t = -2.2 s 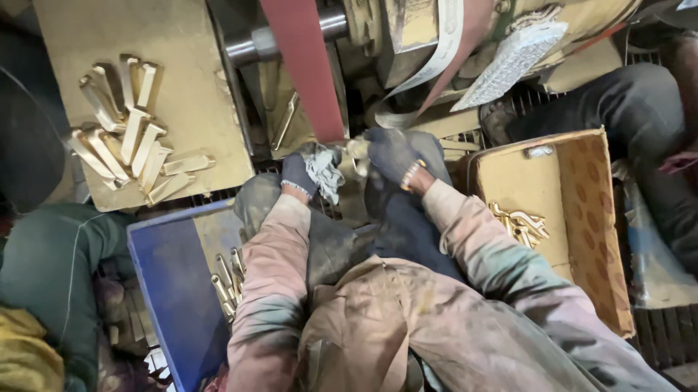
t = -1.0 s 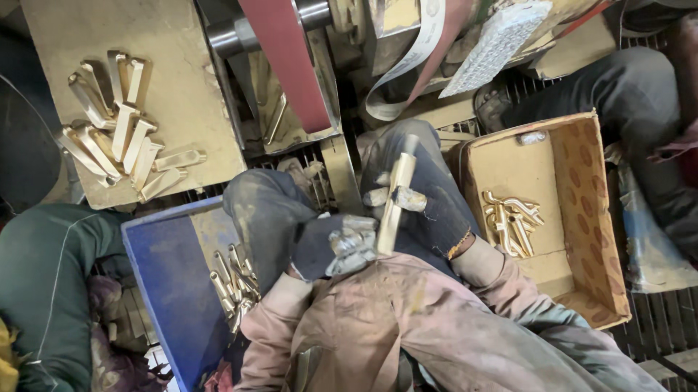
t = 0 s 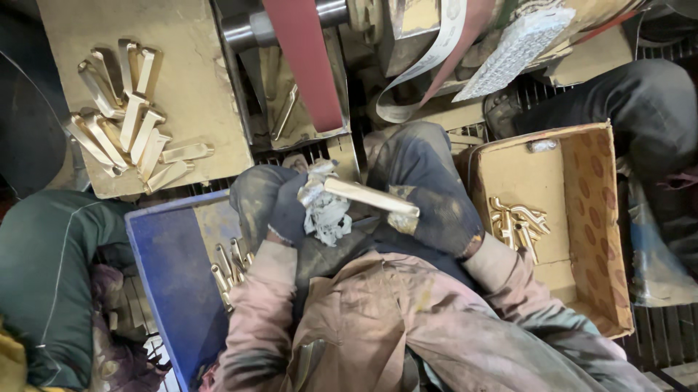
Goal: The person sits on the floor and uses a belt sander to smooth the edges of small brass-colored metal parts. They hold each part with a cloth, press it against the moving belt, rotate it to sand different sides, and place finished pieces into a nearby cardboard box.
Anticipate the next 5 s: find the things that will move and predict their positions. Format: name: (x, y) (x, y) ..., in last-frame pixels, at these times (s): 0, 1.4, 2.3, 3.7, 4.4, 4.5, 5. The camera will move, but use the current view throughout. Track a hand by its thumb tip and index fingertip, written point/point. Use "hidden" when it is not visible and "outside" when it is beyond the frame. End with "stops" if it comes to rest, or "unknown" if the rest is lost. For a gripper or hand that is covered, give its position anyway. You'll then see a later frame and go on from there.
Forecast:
brass lever handle: (370, 196) (347, 135) (345, 140) (378, 200) (361, 132) (359, 132) (345, 128)
pale blue-grey cloth: (328, 217) (327, 164) (333, 167) (328, 217) (338, 161) (336, 163) (329, 164)
left hand: (317, 183)/(328, 169) (309, 141)/(322, 136) (316, 141)/(324, 137) (320, 191)/(330, 177) (325, 139)/(332, 133) (324, 141)/(330, 134) (312, 144)/(327, 140)
right hand: (395, 222)/(396, 194) (352, 149)/(361, 132) (357, 139)/(371, 130) (408, 227)/(407, 194) (381, 136)/(385, 141) (377, 130)/(386, 135) (360, 118)/(364, 130)

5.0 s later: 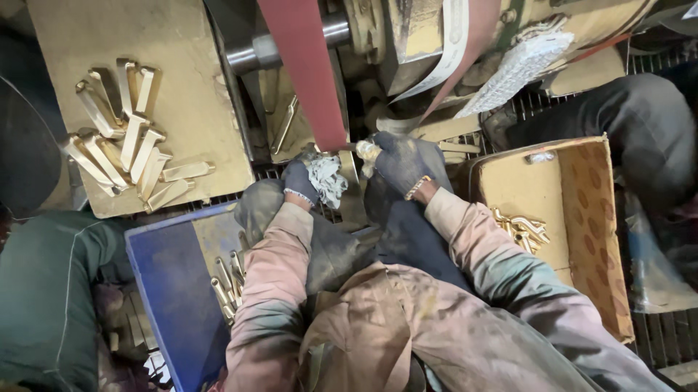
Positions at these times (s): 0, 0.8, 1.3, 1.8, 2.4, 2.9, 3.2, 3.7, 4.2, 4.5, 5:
brass lever handle: (342, 147) (370, 189) (361, 158) (344, 149) (383, 204) (392, 211) (385, 203) (361, 153) (347, 149) (368, 176) (394, 202)
pale blue-grey cloth: (326, 180) (321, 218) (332, 185) (326, 180) (331, 235) (339, 253) (333, 235) (333, 179) (324, 179) (325, 210) (343, 249)
left hand: (309, 160)/(323, 156) (316, 195)/(327, 186) (320, 160)/(330, 155) (308, 162)/(320, 156) (316, 209)/(330, 198) (336, 234)/(341, 212) (326, 214)/(335, 195) (319, 153)/(324, 148) (312, 154)/(321, 155) (309, 177)/(324, 174) (334, 225)/(346, 205)
right hand: (359, 143)/(363, 154) (398, 209)/(396, 180) (382, 169)/(390, 175) (367, 148)/(374, 156) (415, 215)/(413, 186) (425, 217)/(417, 187) (415, 214)/(415, 185) (387, 155)/(398, 161) (373, 143)/(388, 145) (402, 179)/(400, 162) (433, 197)/(420, 168)

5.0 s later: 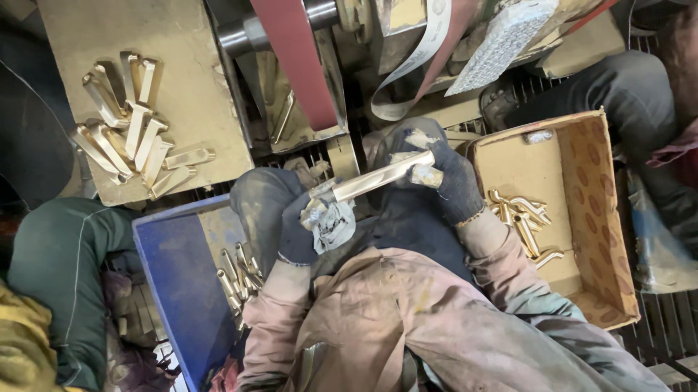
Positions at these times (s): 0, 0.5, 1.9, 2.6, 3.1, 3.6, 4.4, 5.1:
brass lever handle: (383, 176) (387, 178) (354, 189) (347, 162) (342, 170) (269, 216) (259, 311) hidden
pale blue-grey cloth: (333, 224) (339, 234) (334, 203) (332, 174) (326, 185) (269, 235) (276, 323) (238, 167)
left hand: (323, 201)/(335, 182) (328, 211)/(337, 189) (342, 196)/(344, 173) (333, 145)/(338, 139) (332, 173)/(328, 153) (237, 230)/(244, 211) (236, 311)/(241, 306) (238, 166)/(227, 144)
right hand: (420, 168)/(409, 141) (423, 162)/(411, 138) (353, 208)/(361, 188) (354, 183)/(351, 173) (348, 188)/(351, 170) (346, 197)/(339, 172) (348, 194)/(351, 180) (393, 153)/(388, 145)

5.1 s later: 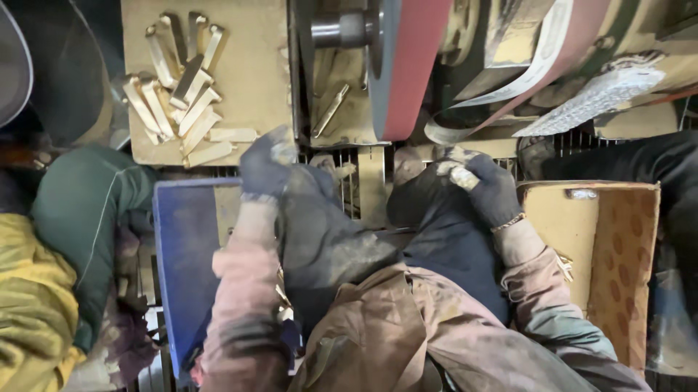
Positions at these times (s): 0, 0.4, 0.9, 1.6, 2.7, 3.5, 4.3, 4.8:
brass lever handle: (330, 110) (330, 110) (339, 112) (330, 125) (388, 223) (403, 199) (393, 160) (393, 169)
pale blue-grey cloth: (286, 152) (291, 143) (300, 144) (323, 157) (356, 249) (277, 202) (366, 174) (368, 177)
left hand: (287, 151)/(281, 127) (328, 125)/(328, 126) (333, 127)/(330, 131) (319, 125)/(318, 122) (345, 225)/(346, 194) (282, 200)/(276, 179) (378, 150)/(385, 140) (378, 147)/(385, 142)
right hand: (453, 176)/(448, 167) (468, 164)/(459, 153) (467, 162)/(461, 165) (460, 162)/(453, 157) (398, 224)/(401, 209) (410, 230)/(405, 206) (388, 193)/(394, 179) (392, 198)/(385, 193)

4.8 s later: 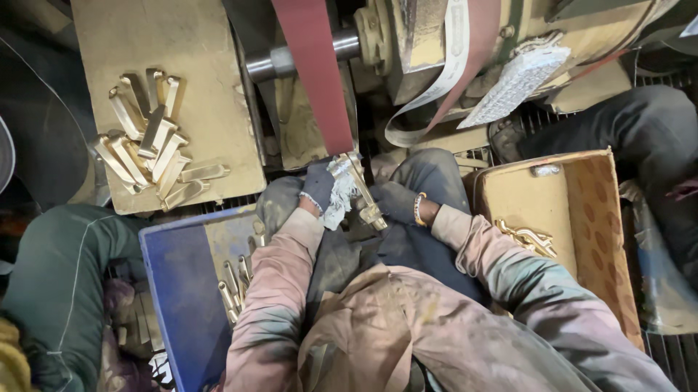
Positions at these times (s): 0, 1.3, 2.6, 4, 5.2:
brass lever handle: (360, 183) (373, 171) (343, 160) (367, 164) (349, 164)
left hand: (345, 164)/(351, 157) (341, 162)/(350, 154) (317, 156)/(323, 159) (336, 156)/(341, 155) (315, 161)/(321, 157)
right hand: (366, 211)/(359, 206) (385, 195)/(402, 179) (345, 161)/(365, 154) (381, 184)/(394, 163) (362, 181)/(371, 161)

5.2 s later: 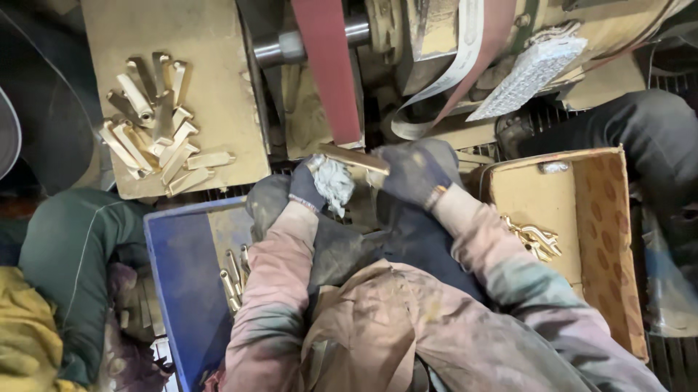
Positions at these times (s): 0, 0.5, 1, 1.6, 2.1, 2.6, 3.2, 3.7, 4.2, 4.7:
brass lever handle: (354, 159) (376, 215) (384, 218) (377, 156) (366, 152) (349, 146) (382, 203) (414, 211) (381, 229) (383, 204)
pale blue-grey cloth: (334, 185) (336, 238) (338, 233) (346, 178) (345, 179) (333, 178) (334, 227) (365, 254) (349, 234) (344, 221)
left hand: (320, 156)/(326, 152) (300, 209)/(298, 186) (308, 209)/(315, 190) (342, 157)/(348, 153) (345, 164)/(343, 153) (321, 146)/(327, 148) (321, 200)/(325, 177) (369, 247)/(380, 230) (349, 212)/(357, 201) (340, 197)/(348, 181)
right hand: (369, 176)/(377, 156) (410, 229)/(408, 202) (416, 242)/(417, 210) (386, 176)/(401, 157) (374, 161)/(388, 149) (363, 148)/(374, 148) (417, 222)/(416, 191) (420, 210)/(415, 178) (400, 253)/(391, 235) (406, 230)/(407, 203)

